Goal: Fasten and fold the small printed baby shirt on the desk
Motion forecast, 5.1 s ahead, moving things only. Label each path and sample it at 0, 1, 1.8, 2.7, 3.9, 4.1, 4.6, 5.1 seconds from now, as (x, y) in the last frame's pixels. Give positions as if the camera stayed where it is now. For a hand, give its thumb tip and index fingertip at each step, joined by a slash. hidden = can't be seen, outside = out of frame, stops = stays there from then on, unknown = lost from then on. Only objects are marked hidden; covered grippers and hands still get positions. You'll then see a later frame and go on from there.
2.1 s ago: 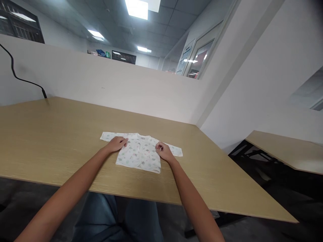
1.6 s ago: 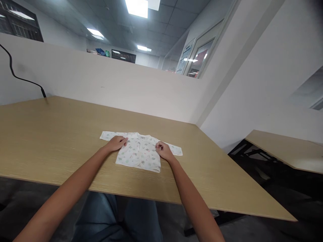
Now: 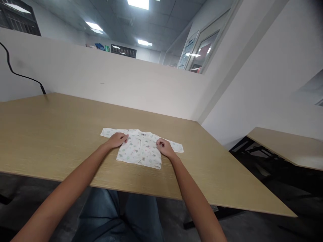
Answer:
left hand: (129, 135)/(126, 143) (129, 135)/(126, 143) (141, 143)/(141, 145) (148, 148)/(148, 146) stops
right hand: (159, 147)/(159, 146) (159, 147)/(160, 146) (150, 146)/(153, 148) (150, 144)/(152, 148) (150, 144)/(152, 149) stops

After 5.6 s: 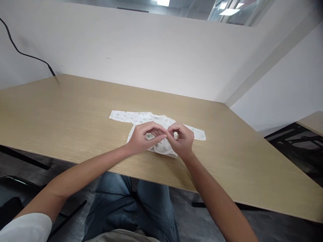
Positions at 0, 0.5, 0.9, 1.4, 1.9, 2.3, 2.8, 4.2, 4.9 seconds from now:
left hand: (166, 137)/(166, 133) (167, 138)/(169, 136) (167, 138)/(168, 134) (167, 139)/(167, 137) (143, 114)/(139, 121) (134, 110)/(134, 120) (134, 114)/(132, 118) (133, 118)/(132, 116) (130, 115)/(127, 113)
right hand: (164, 130)/(168, 134) (162, 132)/(167, 134) (162, 131)/(167, 134) (162, 130)/(165, 134) (168, 125)/(171, 125) (176, 125)/(179, 124) (176, 127)/(178, 126) (175, 126)/(175, 122) (183, 125)/(183, 121)

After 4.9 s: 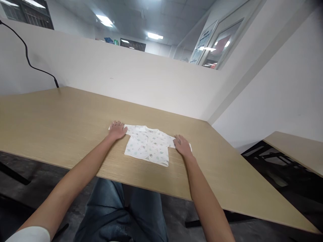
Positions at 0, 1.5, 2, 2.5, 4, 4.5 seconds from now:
white printed baby shirt: (148, 145) (149, 152) stops
left hand: (128, 128)/(126, 125) (149, 135)/(149, 137) (146, 137)/(146, 139) stops
right hand: (174, 139)/(174, 136) (153, 138)/(150, 134) (152, 139)/(149, 137) (151, 137)/(150, 138) stops

